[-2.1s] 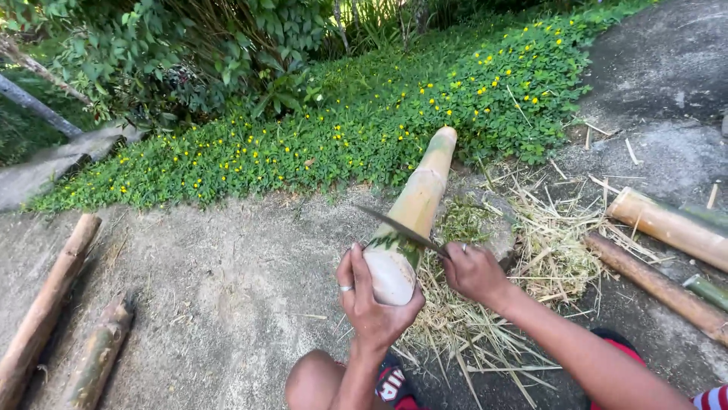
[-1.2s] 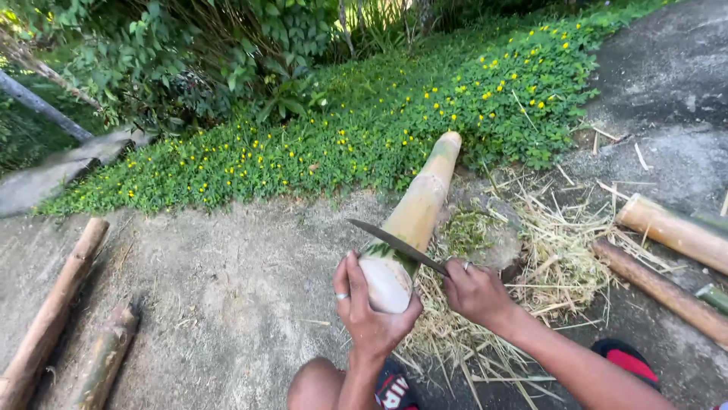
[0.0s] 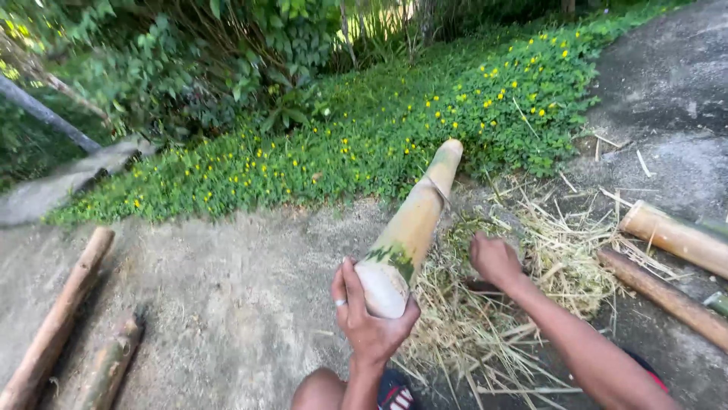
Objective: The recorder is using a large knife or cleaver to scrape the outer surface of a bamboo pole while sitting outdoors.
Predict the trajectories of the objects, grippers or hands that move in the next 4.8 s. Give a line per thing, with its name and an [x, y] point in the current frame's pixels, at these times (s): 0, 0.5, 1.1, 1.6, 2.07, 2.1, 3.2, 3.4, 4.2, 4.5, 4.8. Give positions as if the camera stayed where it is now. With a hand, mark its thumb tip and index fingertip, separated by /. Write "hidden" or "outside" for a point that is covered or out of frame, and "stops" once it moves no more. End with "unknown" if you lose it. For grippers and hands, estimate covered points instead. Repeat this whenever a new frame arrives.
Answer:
large dark-bladed knife: [453, 212] [436, 217] [421, 237] [439, 215] [433, 220] [433, 222] [401, 259] [434, 226] [443, 221] [415, 258] [466, 235]
left hand: [409, 296]/[344, 259] [402, 296]/[337, 259] [401, 293]/[336, 256] [401, 294]/[336, 255] [397, 292]/[333, 256] [397, 292]/[333, 257] [400, 291]/[334, 257] [396, 292]/[332, 258] [405, 301]/[346, 259] [409, 301]/[356, 259] [413, 305]/[361, 261]
right hand: [474, 239]/[478, 242] [462, 248]/[463, 254] [449, 262]/[450, 261] [457, 241]/[462, 247] [459, 243]/[462, 249] [457, 246]/[459, 252] [435, 287]/[438, 283] [462, 263]/[462, 266] [468, 255]/[470, 265] [452, 280]/[450, 279] [475, 267]/[477, 278]

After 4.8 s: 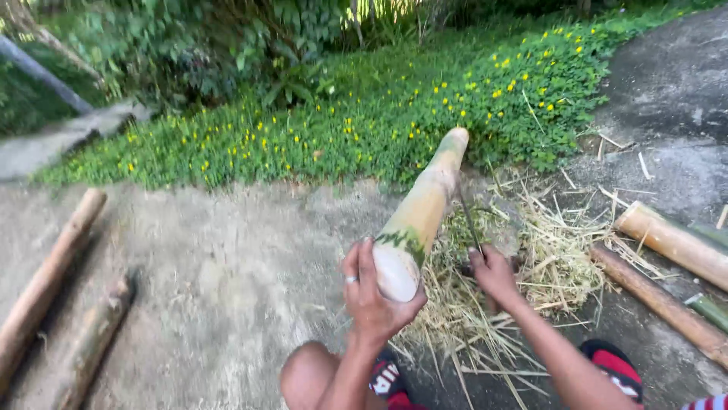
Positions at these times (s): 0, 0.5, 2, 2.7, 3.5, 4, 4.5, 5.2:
thick scraped yellow-green bamboo pole: [430, 194] [470, 225] [465, 240] [465, 260] [394, 196] [379, 238] [366, 243] [371, 236]
large dark-bladed knife: [469, 218] [516, 259] [515, 286] [515, 286] [517, 278] [515, 282] [456, 247] [472, 246]
left hand: [413, 284]/[364, 239] [505, 377]/[507, 344] [463, 281]/[435, 264] [477, 268]/[439, 249] [427, 219]/[371, 190] [414, 253]/[390, 229] [364, 253]/[323, 234] [364, 243]/[322, 225]
right hand: [473, 250]/[475, 261] [508, 271]/[478, 274] [491, 339]/[496, 316] [470, 394]/[488, 342] [508, 337]/[529, 320] [516, 339]/[527, 317] [469, 289]/[471, 284] [482, 285]/[487, 290]

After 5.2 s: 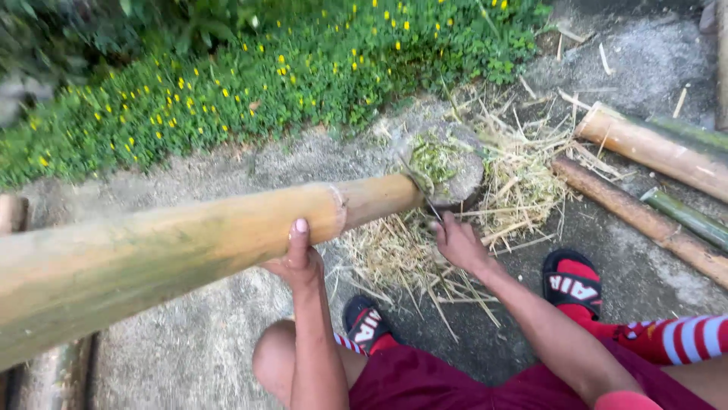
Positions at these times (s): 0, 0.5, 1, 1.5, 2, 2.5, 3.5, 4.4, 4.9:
large dark-bladed knife: [423, 195] [408, 199] [436, 204] [424, 200] [412, 203] [436, 204] [425, 201] [441, 208] [435, 204]
left hand: [298, 225]/[252, 212] [300, 218]/[243, 208] [305, 214]/[255, 207] [299, 208]/[244, 213] [298, 207]/[247, 208] [300, 202]/[245, 207] stops
right hand: [440, 228]/[447, 232] [428, 235]/[429, 227] [445, 230]/[448, 234] [441, 230]/[442, 223] [432, 236]/[434, 231] [442, 225]/[447, 226] [430, 236]/[431, 233] [444, 227]/[453, 223] [440, 231]/[448, 226]

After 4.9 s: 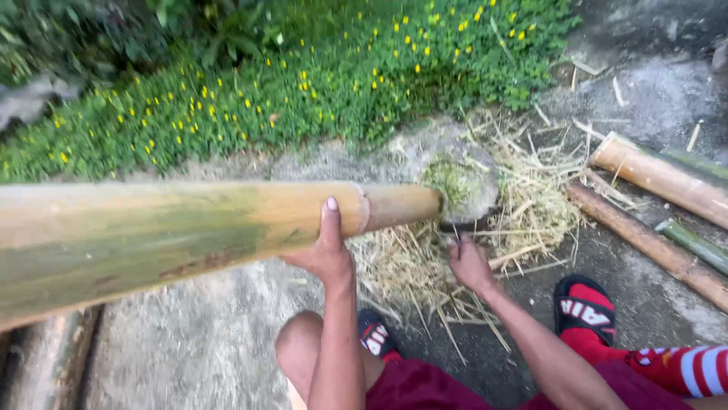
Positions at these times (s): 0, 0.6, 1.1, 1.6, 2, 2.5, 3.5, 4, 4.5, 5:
large dark-bladed knife: [450, 218] [426, 212] [448, 216] [456, 218] [446, 215] [429, 206] [429, 211] [446, 213] [450, 220] [432, 208]
left hand: [329, 203]/[274, 206] [323, 204]/[269, 215] [324, 202]/[272, 210] [324, 198]/[270, 208] [318, 197]/[257, 216] [320, 195]/[263, 212] [322, 196]/[264, 213] stops
right hand: [454, 246]/[461, 241] [436, 250]/[437, 246] [448, 243]/[450, 244] [452, 239]/[458, 235] [446, 237]/[451, 234] [442, 237]/[445, 237] [434, 245]/[436, 246] [442, 243]/[441, 245] [449, 245]/[457, 242] [443, 253]/[445, 249]

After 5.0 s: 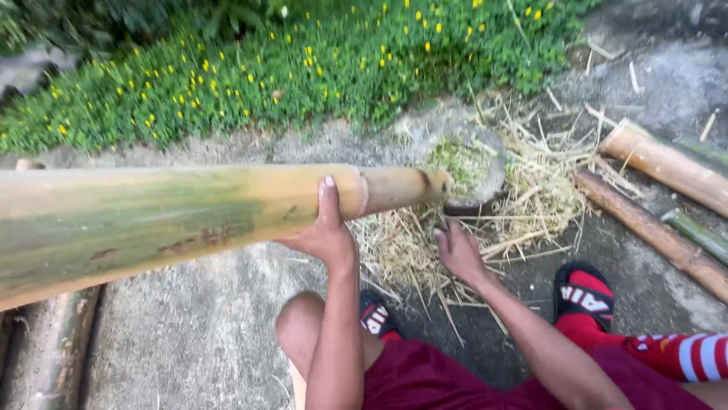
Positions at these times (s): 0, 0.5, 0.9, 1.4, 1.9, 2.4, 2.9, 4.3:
large dark-bladed knife: [433, 199] [414, 206] [423, 205] [439, 209] [458, 210] [462, 221] [461, 216] [416, 215]
left hand: [325, 184]/[262, 206] [330, 189]/[266, 209] [333, 189]/[276, 202] [327, 190]/[269, 202] [335, 205]/[270, 211] [332, 198]/[276, 180] [329, 204]/[269, 192] [333, 211]/[299, 187]
right hand: [444, 244]/[446, 240] [431, 240]/[430, 240] [436, 238]/[436, 240] [446, 242]/[449, 246] [461, 250]/[463, 242] [473, 262]/[472, 258] [475, 265]/[478, 246] [437, 261]/[439, 254]

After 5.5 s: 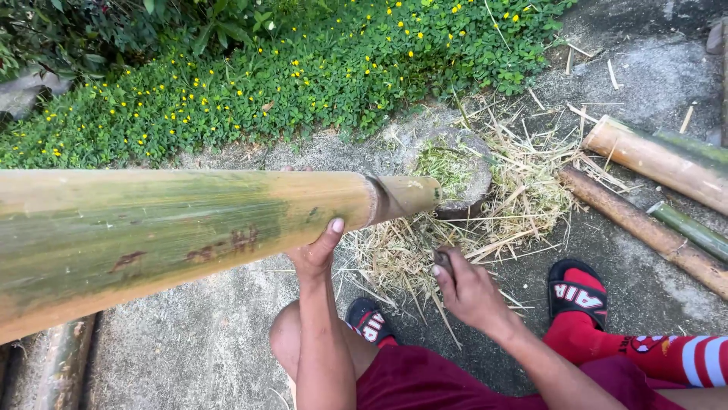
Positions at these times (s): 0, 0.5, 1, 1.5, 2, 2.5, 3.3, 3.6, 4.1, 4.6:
large dark-bladed knife: [407, 220] [415, 220] [417, 223] [407, 227] [417, 218] [417, 219] [424, 216] [444, 221] [427, 220] [451, 222]
left hand: [337, 224]/[288, 178] [339, 227]/[289, 178] [339, 226]/[285, 177] [338, 223]/[289, 176] [335, 221]/[285, 179] [329, 219]/[282, 180] [328, 215]/[283, 181] [325, 214]/[278, 181] [329, 215]/[282, 183] [332, 219]/[284, 181]
right hand: [442, 264]/[438, 255] [444, 270]/[444, 261] [445, 276]/[447, 265] [448, 279]/[446, 267] [444, 279]/[445, 271] [449, 275]/[455, 267] [458, 276]/[458, 267] [466, 266]/[468, 274] [454, 271]/[461, 261] [470, 262]/[475, 260]

